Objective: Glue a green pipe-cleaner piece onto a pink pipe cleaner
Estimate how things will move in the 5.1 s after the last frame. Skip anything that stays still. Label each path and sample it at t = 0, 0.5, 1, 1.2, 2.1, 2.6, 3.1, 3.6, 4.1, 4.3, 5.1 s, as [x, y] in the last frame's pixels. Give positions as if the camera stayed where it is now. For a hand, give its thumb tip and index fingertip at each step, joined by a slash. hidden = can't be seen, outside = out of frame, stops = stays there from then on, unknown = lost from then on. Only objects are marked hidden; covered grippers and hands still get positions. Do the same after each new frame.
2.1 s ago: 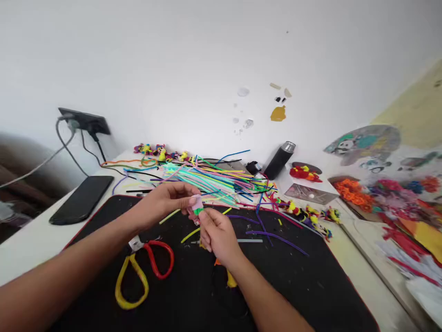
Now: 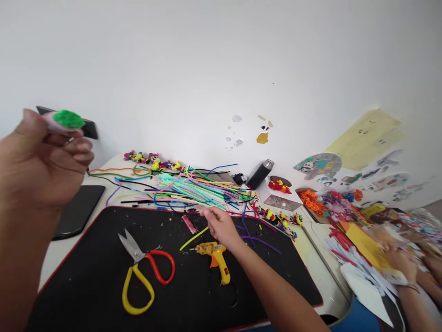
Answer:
pink roll with green pipe-cleaner tip: hidden hidden [142, 167] [168, 174] [179, 190] [181, 191] [179, 187] [182, 191] [203, 183] [192, 182] [199, 202]
pale yellow-green pipe cleaner: [195, 211] [179, 208] stops
right hand: [204, 209]/[202, 216] [181, 206]/[181, 209] [184, 204]/[183, 206] [203, 199]/[201, 202] [204, 197]/[203, 198] [199, 209]/[197, 209] [214, 196]/[212, 197] [205, 197]/[205, 197] [203, 194]/[203, 195] [210, 195]/[210, 198] [202, 223]/[206, 232]

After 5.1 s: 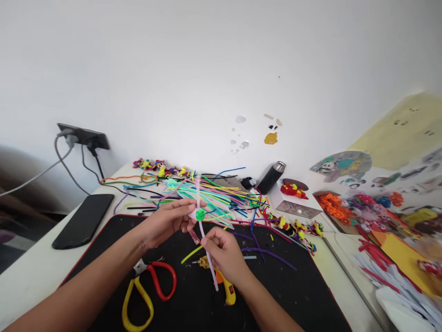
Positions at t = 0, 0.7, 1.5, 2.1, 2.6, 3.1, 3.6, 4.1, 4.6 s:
pink roll with green pipe-cleaner tip: [198, 214] [190, 236] [171, 223] [177, 228] [202, 203] [201, 198] [195, 196] [197, 198] [199, 197]
pale pink pipe cleaner: hidden hidden hidden hidden hidden hidden [221, 194] [234, 187] [208, 209]
lilac-pink pipe cleaner: [201, 227] [197, 254] [219, 206] [207, 208] [210, 212] [213, 215] hidden hidden hidden
left hand: [197, 207]/[203, 205] [190, 230]/[194, 230] [169, 219]/[175, 215] [175, 221]/[179, 220] [203, 199]/[204, 194] [202, 194]/[200, 190] stops
right hand: [201, 237]/[207, 246] [194, 236]/[195, 246] [217, 205]/[218, 214] [208, 209]/[207, 211] [206, 208]/[206, 207] [209, 201]/[209, 205] [223, 195]/[225, 199] [235, 184]/[236, 190] [212, 209]/[216, 216]

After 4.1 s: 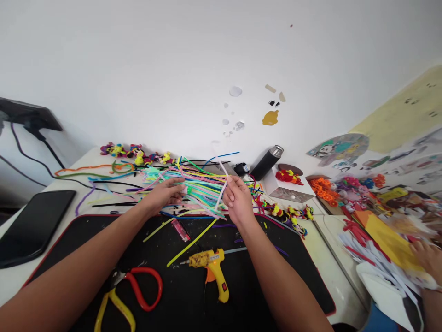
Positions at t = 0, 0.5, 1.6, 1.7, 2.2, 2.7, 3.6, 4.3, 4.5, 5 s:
pink roll with green pipe-cleaner tip: [184, 190] [185, 191] [148, 249] [152, 260] [163, 292] [166, 310] [171, 318] [174, 318] [176, 322] outside
pale pink pipe cleaner: [227, 179] [197, 206] [162, 255] [165, 278] [171, 315] outside [181, 319] [182, 319] [185, 314] [179, 315]
left hand: [189, 187]/[186, 181] [187, 190]/[189, 183] [155, 231]/[155, 238] [161, 239]/[160, 248] [177, 269]/[174, 277] [182, 283]/[177, 295] [187, 291]/[181, 306] [193, 291]/[182, 310] [194, 296]/[186, 315] [191, 308]/[181, 328]
right hand: [228, 176]/[229, 181] [200, 210]/[205, 215] [172, 253]/[175, 250] [178, 243]/[179, 238] [182, 239]/[181, 248] [188, 239]/[182, 258] [183, 225]/[180, 244] [181, 224]/[179, 243] [184, 219]/[182, 239] [181, 216]/[180, 234]

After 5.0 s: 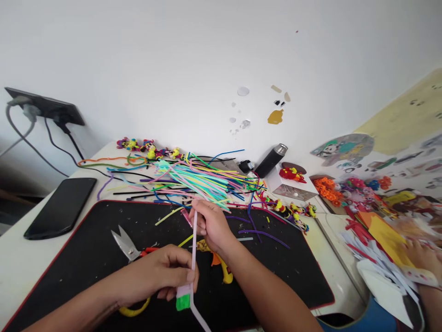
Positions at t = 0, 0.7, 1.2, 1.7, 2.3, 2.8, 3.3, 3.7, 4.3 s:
pink roll with green pipe-cleaner tip: [183, 298] [168, 277] [165, 271] [151, 266] [160, 276] [173, 267] [178, 246] [178, 250] [179, 263]
pale pink pipe cleaner: [192, 281] [176, 273] [173, 269] [159, 264] [168, 275] [180, 266] [184, 245] [184, 249] [186, 258]
yellow hot glue gun: [221, 264] [221, 264] [220, 254] [224, 250] [237, 237] [228, 217] [220, 196] [219, 198] [220, 212]
left hand: [203, 276]/[193, 294] [183, 256]/[174, 270] [180, 251]/[171, 262] [165, 244]/[158, 259] [174, 255]/[165, 269] [187, 247]/[181, 260] [188, 230]/[183, 242] [189, 234]/[184, 245] [190, 245]/[186, 255]
right hand: [193, 200]/[191, 217] [233, 226]/[232, 238] [220, 263]/[228, 263] [223, 253]/[230, 260] [238, 238]/[233, 248] [224, 219]/[216, 223] [216, 199]/[208, 206] [219, 199]/[204, 203] [215, 211]/[205, 219]

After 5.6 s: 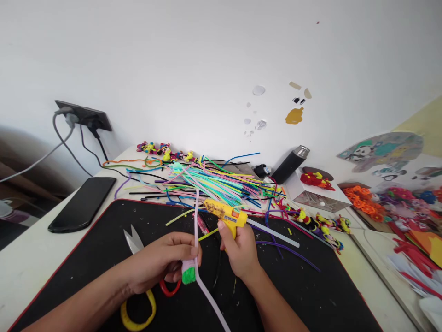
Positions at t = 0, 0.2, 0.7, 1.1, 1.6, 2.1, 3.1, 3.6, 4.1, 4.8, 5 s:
pale pink pipe cleaner: [197, 269] [197, 269] [197, 270] [198, 273] [195, 270] [194, 262] stops
yellow hot glue gun: [229, 217] [229, 217] [230, 217] [230, 217] [233, 217] [239, 214] [233, 215] stops
left hand: [203, 250]/[197, 264] [203, 250]/[198, 264] [204, 253]/[197, 269] [205, 257]/[198, 271] [203, 256]/[196, 274] [204, 244]/[193, 263] stops
right hand: [220, 222]/[223, 249] [220, 221]/[223, 247] [217, 221]/[216, 237] [218, 221]/[222, 244] [223, 220]/[227, 246] [229, 216]/[228, 237] [223, 219]/[220, 236] [220, 221]/[220, 243] [221, 220]/[223, 242] [224, 220]/[221, 236] [222, 221]/[223, 240]

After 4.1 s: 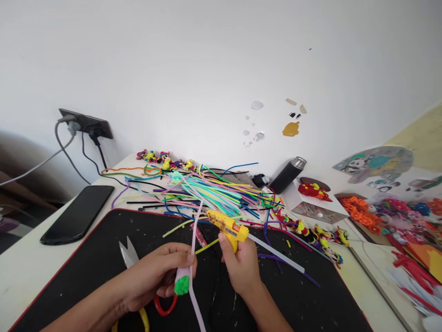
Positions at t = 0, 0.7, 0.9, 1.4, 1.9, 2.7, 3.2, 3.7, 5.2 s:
pink roll with green pipe-cleaner tip: [182, 281] [182, 282] [182, 282] [182, 284] [182, 286] [183, 292] [183, 296] [180, 278] [181, 282]
pale pink pipe cleaner: [191, 276] [191, 277] [191, 277] [191, 280] [191, 282] [192, 286] [192, 288] [188, 274] [190, 278]
left hand: [201, 257]/[191, 275] [200, 258]/[191, 277] [200, 258]/[191, 276] [200, 260]/[190, 280] [201, 262]/[191, 282] [203, 266]/[193, 286] [204, 271]/[193, 293] [198, 252]/[188, 272] [201, 259]/[191, 277]
right hand: [220, 233]/[221, 256] [222, 232]/[219, 249] [221, 233]/[221, 253] [221, 233]/[221, 254] [221, 232]/[221, 253] [222, 232]/[220, 254] [222, 230]/[219, 246] unknown

